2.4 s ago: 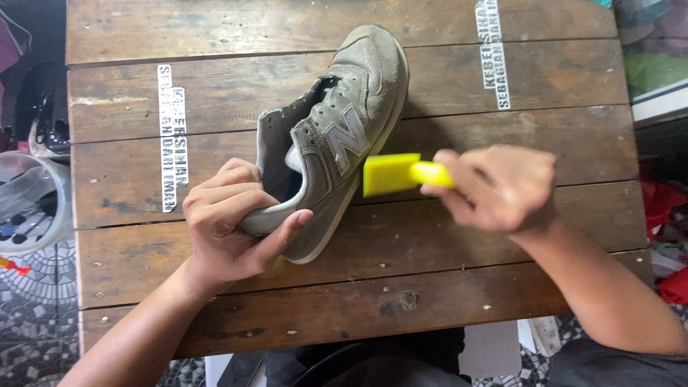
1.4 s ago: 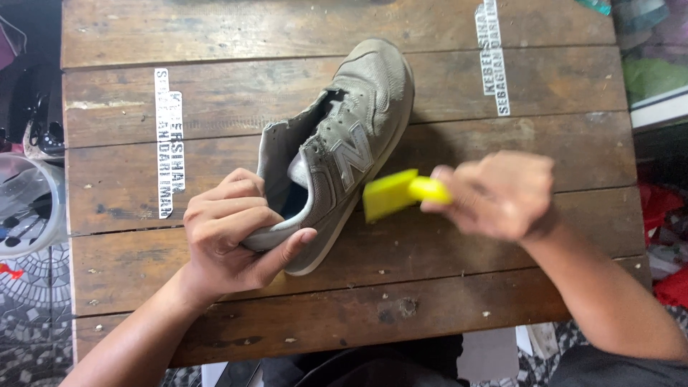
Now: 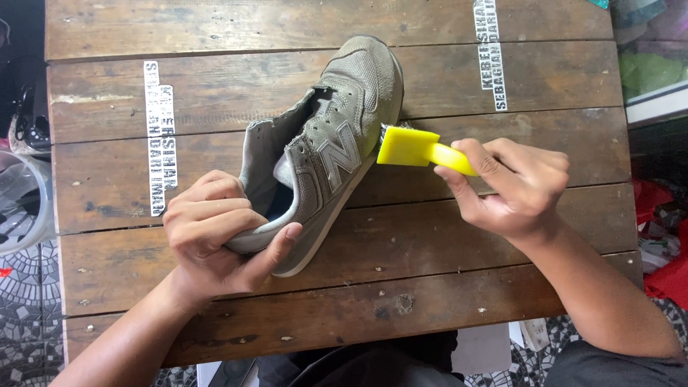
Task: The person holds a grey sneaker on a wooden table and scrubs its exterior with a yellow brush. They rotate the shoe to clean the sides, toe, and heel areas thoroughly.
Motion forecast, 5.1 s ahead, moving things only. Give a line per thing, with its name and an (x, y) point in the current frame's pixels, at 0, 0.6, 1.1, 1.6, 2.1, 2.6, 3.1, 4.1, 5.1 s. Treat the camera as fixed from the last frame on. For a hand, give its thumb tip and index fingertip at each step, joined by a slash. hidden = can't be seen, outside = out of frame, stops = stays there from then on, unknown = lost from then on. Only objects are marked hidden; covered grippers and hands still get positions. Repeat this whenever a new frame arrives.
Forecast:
grey sneaker: (325, 156) (324, 156) (326, 159) (324, 160) (318, 157) (317, 154) (319, 156) (323, 166) (301, 157)
yellow scrub brush: (424, 151) (408, 177) (422, 151) (424, 144) (403, 177) (415, 155) (403, 173) (431, 135) (437, 116)
left hand: (298, 223)/(256, 244) (295, 221)/(262, 238) (297, 224)/(260, 242) (289, 218)/(249, 241) (287, 218)/(258, 234) (287, 219)/(256, 235) (287, 220)/(257, 236) (290, 228)/(248, 249) (286, 191)/(242, 211)
right hand: (441, 166)/(456, 145) (428, 189)/(443, 165) (437, 169)/(453, 142) (443, 159)/(450, 133) (416, 190)/(433, 163) (432, 169)/(442, 144) (419, 186)/(429, 161) (447, 147)/(457, 132) (452, 128)/(460, 118)

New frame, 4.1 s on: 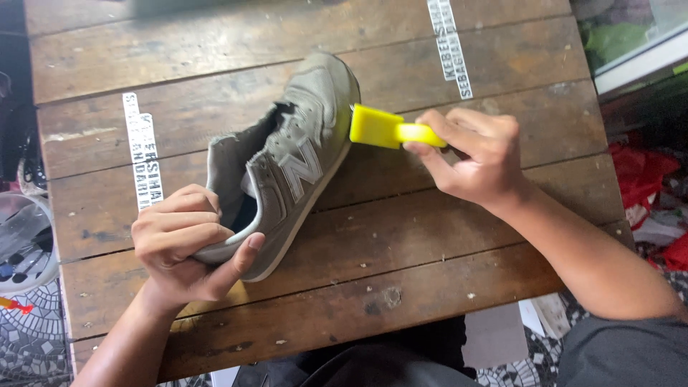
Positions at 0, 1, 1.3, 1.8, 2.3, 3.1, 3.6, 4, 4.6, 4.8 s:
grey sneaker: (288, 170) (267, 165) (264, 164) (263, 161) (265, 162) (263, 159) (266, 159) (270, 171) (258, 173) (256, 162)
yellow scrub brush: (393, 130) (397, 112) (387, 123) (376, 137) (367, 139) (344, 168) (343, 168) (356, 141) (340, 170) (359, 122)
left hand: (260, 231)/(225, 256) (256, 197)/(216, 221) (252, 199)/(216, 219) (244, 196)/(208, 221) (252, 196)/(221, 224) (252, 195)/(217, 226) (254, 194)/(220, 227) (266, 201)/(234, 233) (257, 186)/(217, 218) (249, 177)/(214, 205)
right hand: (410, 140)/(418, 125) (410, 122)/(419, 111) (399, 141)/(412, 116) (395, 159)/(405, 125) (381, 163)/(395, 133) (364, 188)/(373, 158) (362, 182)/(368, 151) (368, 163)/(381, 136) (351, 190)/(374, 163) (368, 140)/(391, 122)

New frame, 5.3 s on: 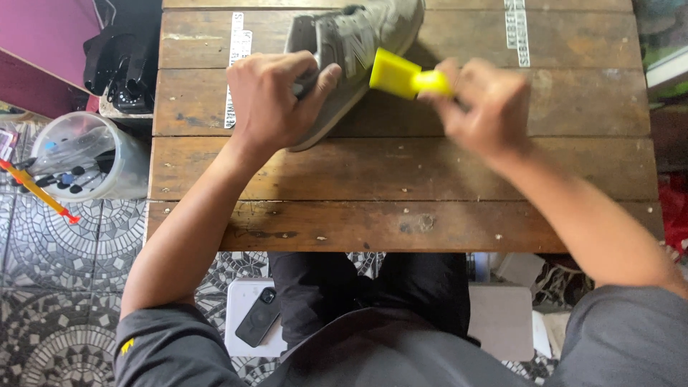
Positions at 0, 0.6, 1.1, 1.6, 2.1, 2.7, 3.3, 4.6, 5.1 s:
grey sneaker: (350, 54) (345, 53) (356, 62) (352, 59) (356, 59) (365, 65) (378, 81) (330, 62) (317, 37)
yellow scrub brush: (409, 77) (399, 90) (416, 80) (423, 62) (442, 35) (485, 12) (453, 91) (480, 36) (479, 40)
left hand: (338, 68)/(306, 91) (336, 66)/(304, 98) (341, 80)/(318, 104) (344, 78)/(320, 102) (348, 84)/(320, 108) (347, 86)/(319, 105) (349, 102)/(325, 111) (294, 43)/(280, 77) (297, 71)/(303, 58)
right hand: (420, 95)/(437, 69) (409, 102)/(422, 79) (429, 92)/(433, 62) (430, 84)/(451, 58) (449, 54)/(466, 34) (490, 27)/(508, 17) (458, 98)/(483, 91) (484, 35)/(511, 46) (484, 39)/(507, 47)

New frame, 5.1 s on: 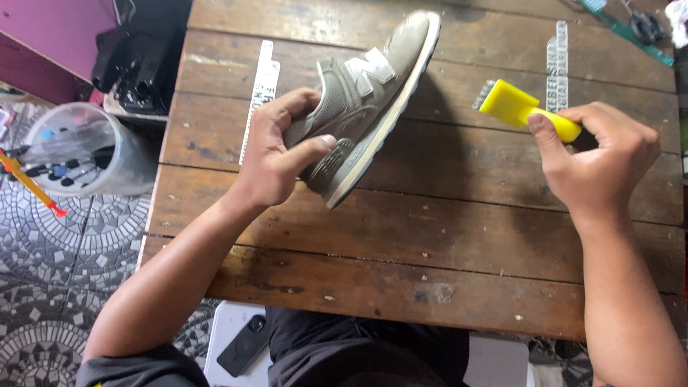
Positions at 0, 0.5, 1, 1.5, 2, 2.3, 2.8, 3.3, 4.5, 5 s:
grey sneaker: (360, 102) (401, 117) (396, 115) (400, 119) (397, 122) (397, 124) (393, 121) (398, 120) stops
yellow scrub brush: (525, 111) (485, 150) (422, 192) (449, 169) (425, 198) (491, 128) (463, 146) (453, 161) (453, 164) (462, 155)
left hand: (333, 137)/(340, 120) (375, 171)/(366, 157) (366, 160)/(358, 164) (371, 163)/(355, 172) (371, 167)/(355, 172) (374, 168)/(358, 173) (364, 159)/(353, 168) (369, 166)/(358, 171) (376, 165)/(360, 173) (377, 165)/(359, 172)
right hand: (531, 112)/(554, 123) (491, 170)/(511, 155) (432, 208)/(452, 205) (458, 188)/(479, 194) (435, 215)/(456, 221) (500, 147)/(518, 161) (465, 166)/(486, 175) (460, 180)/(484, 188) (463, 185)/(486, 199) (466, 173)/(495, 184)

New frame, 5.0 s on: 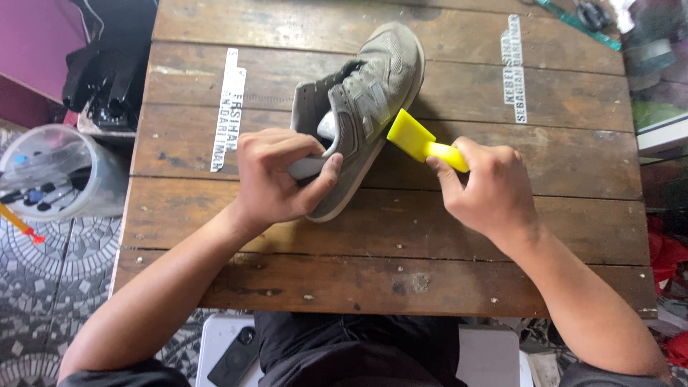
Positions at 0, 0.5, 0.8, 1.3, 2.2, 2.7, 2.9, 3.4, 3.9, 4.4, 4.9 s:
grey sneaker: (359, 115) (360, 115) (359, 116) (359, 121) (366, 127) (368, 126) (368, 129) (365, 127) (359, 133) (350, 136) (349, 137)
yellow scrub brush: (425, 144) (432, 134) (421, 148) (466, 102) (426, 165) (459, 127) (434, 152) (422, 164) (455, 137) (465, 134) (484, 117)
left hand: (338, 157)/(323, 166) (330, 152)/(313, 164) (329, 150)/(307, 164) (330, 153)/(305, 169) (338, 161)/(309, 177) (342, 163)/(310, 178) (343, 166)/(311, 180) (336, 159)/(303, 175) (333, 167)/(279, 171) (317, 174)/(274, 165) (318, 174)/(273, 166)
right hand: (430, 161)/(458, 169) (438, 152)/(465, 163) (430, 167)/(455, 174) (467, 119)/(491, 143) (434, 185)/(462, 199) (458, 155)/(487, 170) (441, 178)/(469, 189) (431, 184)/(461, 196) (460, 157)/(483, 173) (470, 153)/(496, 166) (489, 134)/(511, 153)

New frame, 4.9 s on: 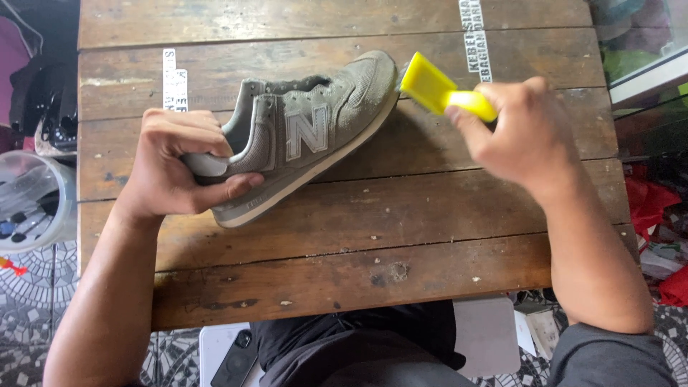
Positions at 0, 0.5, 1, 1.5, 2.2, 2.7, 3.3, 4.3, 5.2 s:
grey sneaker: (297, 134) (294, 136) (294, 138) (299, 138) (299, 133) (297, 128) (301, 126) (293, 117) (299, 121)
yellow scrub brush: (444, 92) (438, 97) (435, 111) (410, 141) (439, 97) (449, 90) (419, 106) (353, 198) (375, 154)
left hand: (267, 179)/(217, 177) (256, 177)/(219, 177) (262, 178)/(213, 177) (266, 176)/(218, 176) (270, 169)/(223, 172) (275, 166)/(237, 180) (287, 164)/(237, 183) (288, 162)/(256, 174) (293, 163)/(259, 178)
right hand: (451, 110)/(477, 128) (445, 119)/(469, 130) (442, 133)/(459, 140) (416, 163)/(443, 173) (444, 120)/(479, 131) (450, 115)/(488, 124) (422, 125)/(457, 132) (363, 208)/(378, 191) (380, 171)/(394, 162)

